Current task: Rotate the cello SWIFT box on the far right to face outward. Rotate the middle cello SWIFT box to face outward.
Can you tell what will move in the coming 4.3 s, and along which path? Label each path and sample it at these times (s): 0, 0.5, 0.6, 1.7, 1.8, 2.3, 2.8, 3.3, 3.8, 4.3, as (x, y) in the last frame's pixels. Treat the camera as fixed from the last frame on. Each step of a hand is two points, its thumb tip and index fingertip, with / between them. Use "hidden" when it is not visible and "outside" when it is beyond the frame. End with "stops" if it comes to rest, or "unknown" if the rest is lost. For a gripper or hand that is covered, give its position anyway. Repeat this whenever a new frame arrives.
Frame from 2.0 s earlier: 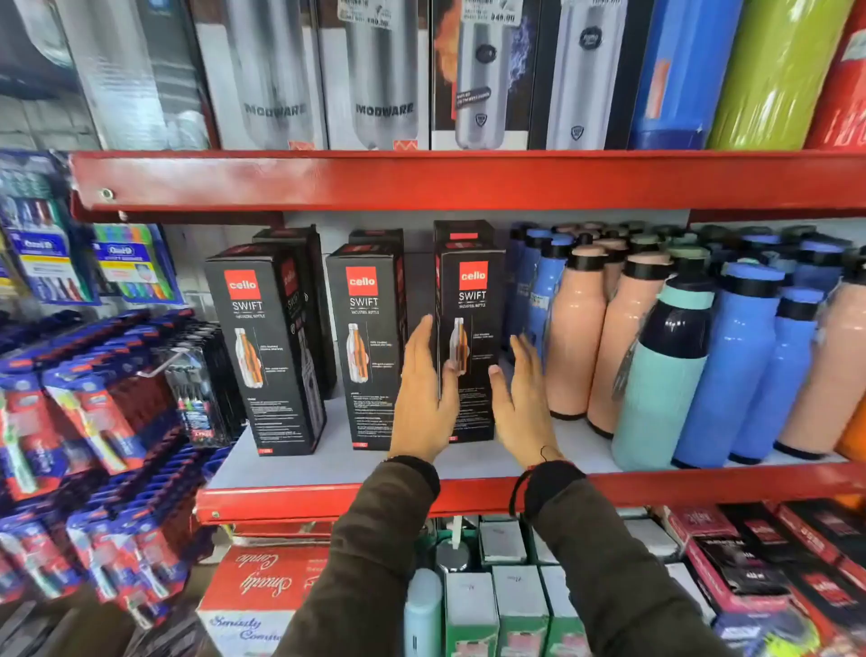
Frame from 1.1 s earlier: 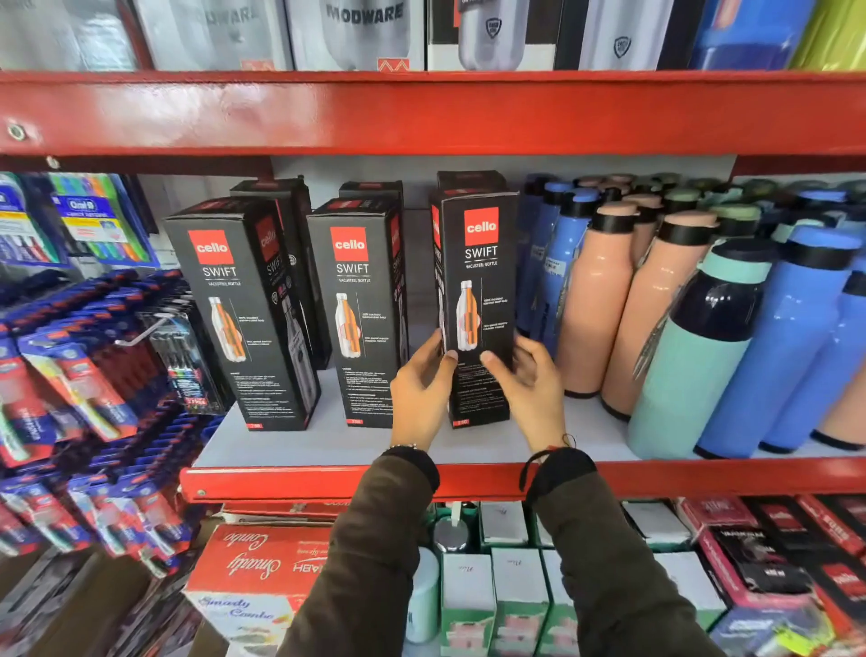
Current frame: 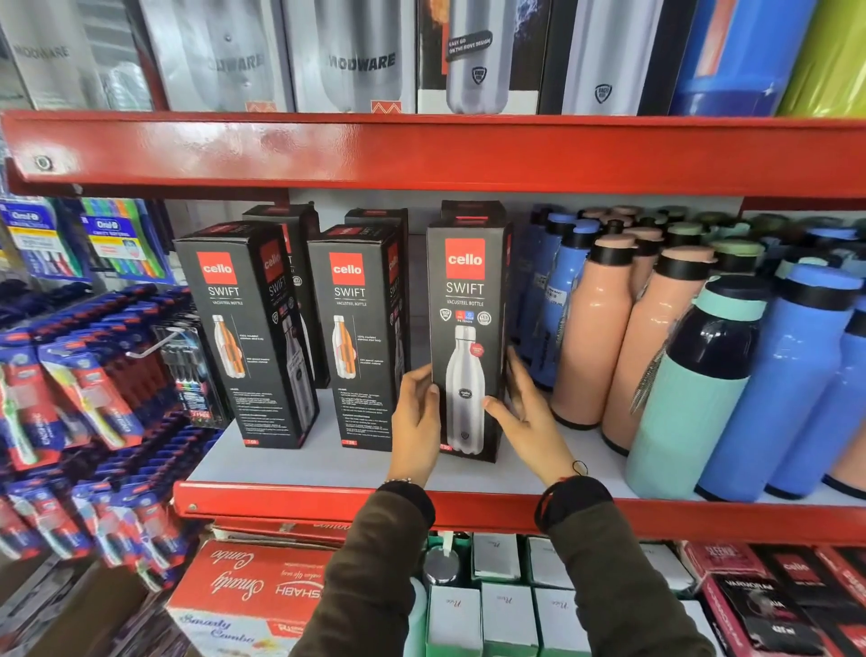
left hand: (432, 391)/(438, 373) (435, 396)/(436, 376) (434, 398)/(434, 376) (331, 393)/(324, 365) (316, 389)/(306, 360) (300, 382)/(330, 364) (300, 374)/(316, 352) (320, 376)/(329, 357) (328, 389)/(330, 361) (327, 391)/(329, 362)
right hand: (483, 402)/(504, 349) (488, 401)/(499, 357) (487, 401)/(498, 357) (400, 402)/(410, 375) (386, 396)/(399, 369) (341, 392)/(390, 364) (334, 401)/(390, 359) (361, 400)/(400, 347) (384, 397)/(396, 351) (382, 397)/(395, 358)

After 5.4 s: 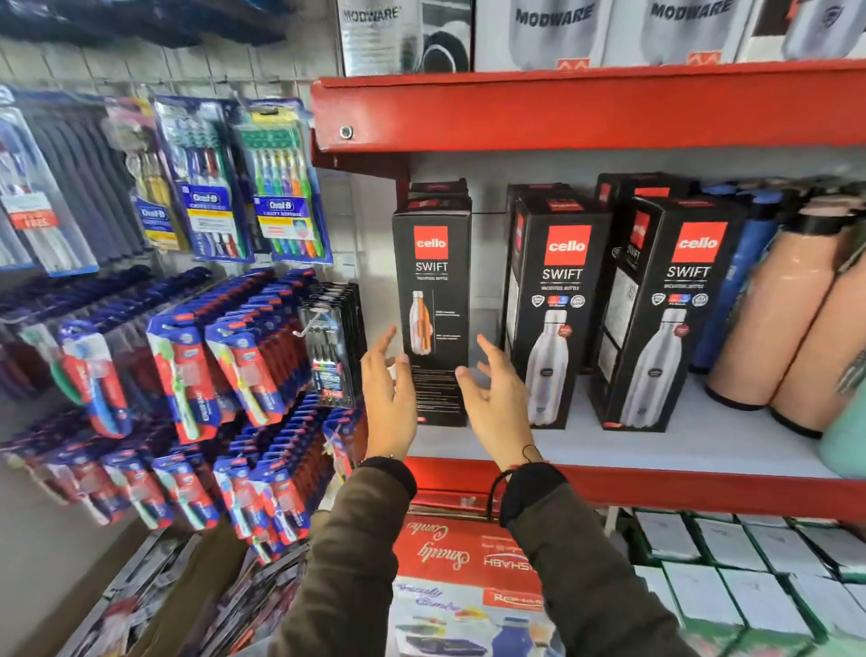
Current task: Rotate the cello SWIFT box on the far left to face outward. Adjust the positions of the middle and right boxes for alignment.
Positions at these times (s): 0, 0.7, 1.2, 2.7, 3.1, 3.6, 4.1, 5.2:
black cello SWIFT box: (553, 314) (553, 314) (553, 314) (553, 314) (553, 314) (553, 314) (553, 317) (564, 344)
black cello SWIFT box: (433, 312) (455, 305) (435, 305) (436, 329) (429, 338) stops
left hand: (402, 357)/(396, 330) (387, 346)/(415, 338) (394, 342)/(413, 328) (402, 381)/(405, 369) (397, 393)/(403, 380) (396, 408)/(379, 386) (524, 356)/(497, 331) (530, 390)/(519, 374)
right hand: (462, 369)/(476, 335) (420, 370)/(465, 337) (426, 370)/(479, 313) (463, 382)/(471, 360) (462, 396)/(466, 371) (530, 402)/(530, 377) (582, 360)/(591, 337) (596, 399)/(596, 376)

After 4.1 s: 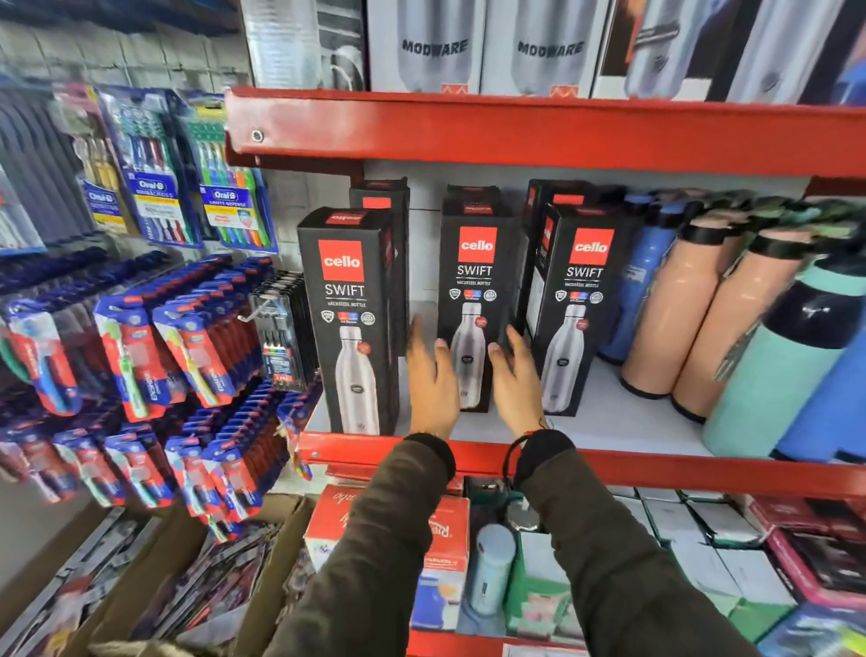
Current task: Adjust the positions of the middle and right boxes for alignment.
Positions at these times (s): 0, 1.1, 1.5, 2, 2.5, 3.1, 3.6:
black cello SWIFT box: (570, 310) (570, 310) (570, 310) (570, 310) (566, 315) (577, 333) (588, 346)
black cello SWIFT box: (471, 309) (474, 333) stops
left hand: (439, 343)/(420, 320) (438, 372)/(435, 359) (439, 377)/(436, 362) (526, 383)/(513, 354) (545, 344)/(528, 334) (549, 371)/(537, 356) (558, 384)/(545, 368)
right hand: (493, 348)/(507, 328) (497, 382)/(504, 362) (497, 383)/(502, 363) (591, 377)/(594, 359) (589, 356)/(590, 341) (610, 381)/(606, 365) (624, 397)/(621, 379)

